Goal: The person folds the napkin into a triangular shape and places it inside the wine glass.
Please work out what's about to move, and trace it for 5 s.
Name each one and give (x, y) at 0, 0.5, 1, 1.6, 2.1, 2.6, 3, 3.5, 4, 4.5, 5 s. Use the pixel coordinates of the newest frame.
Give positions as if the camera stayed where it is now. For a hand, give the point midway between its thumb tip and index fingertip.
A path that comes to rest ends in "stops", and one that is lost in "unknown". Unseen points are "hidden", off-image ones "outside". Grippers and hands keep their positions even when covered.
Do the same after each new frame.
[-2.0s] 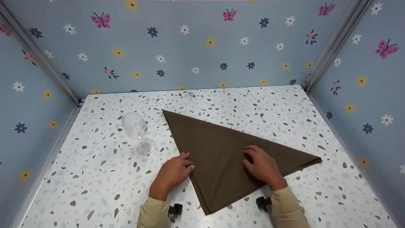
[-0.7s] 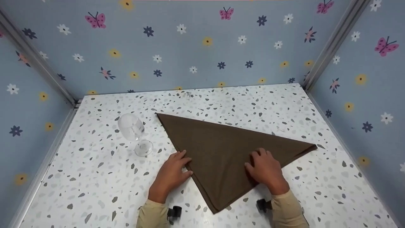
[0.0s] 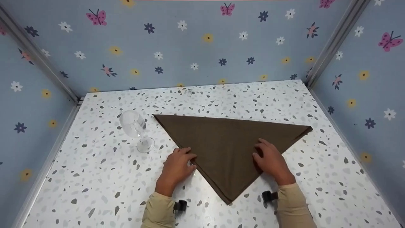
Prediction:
brown cloth napkin: (228, 148) (228, 148) (229, 145) (228, 143) (229, 143) (227, 142) (228, 141) stops
left hand: (191, 158) (198, 160) (206, 161) (208, 166) (215, 172) (215, 175) (217, 173) (215, 171) (213, 169) (210, 167) (208, 165)
right hand: (250, 147) (251, 150) (250, 151) (251, 155) (248, 155) (248, 154) (248, 153) (248, 152) (248, 148) (247, 149) (242, 155)

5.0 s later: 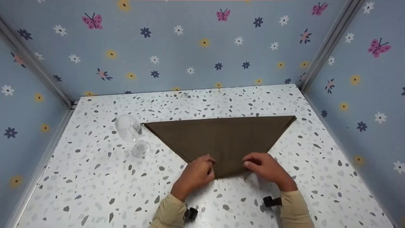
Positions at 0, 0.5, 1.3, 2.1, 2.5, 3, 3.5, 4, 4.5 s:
left hand: (205, 170) (204, 169) (212, 166) (215, 165) (214, 165) (213, 165) (211, 167) stops

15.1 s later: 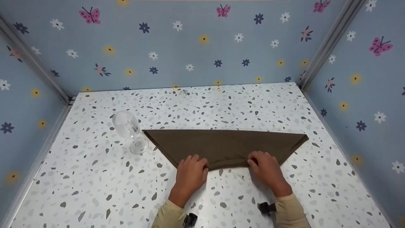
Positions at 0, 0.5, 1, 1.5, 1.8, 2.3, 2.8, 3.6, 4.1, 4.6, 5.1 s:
left hand: (203, 164) (203, 163) (203, 162) (202, 161) (201, 159) stops
right hand: (244, 158) (243, 157) (243, 158) (247, 155) (248, 155) (246, 157) (247, 156) (248, 157) (248, 156) (252, 154) (248, 156)

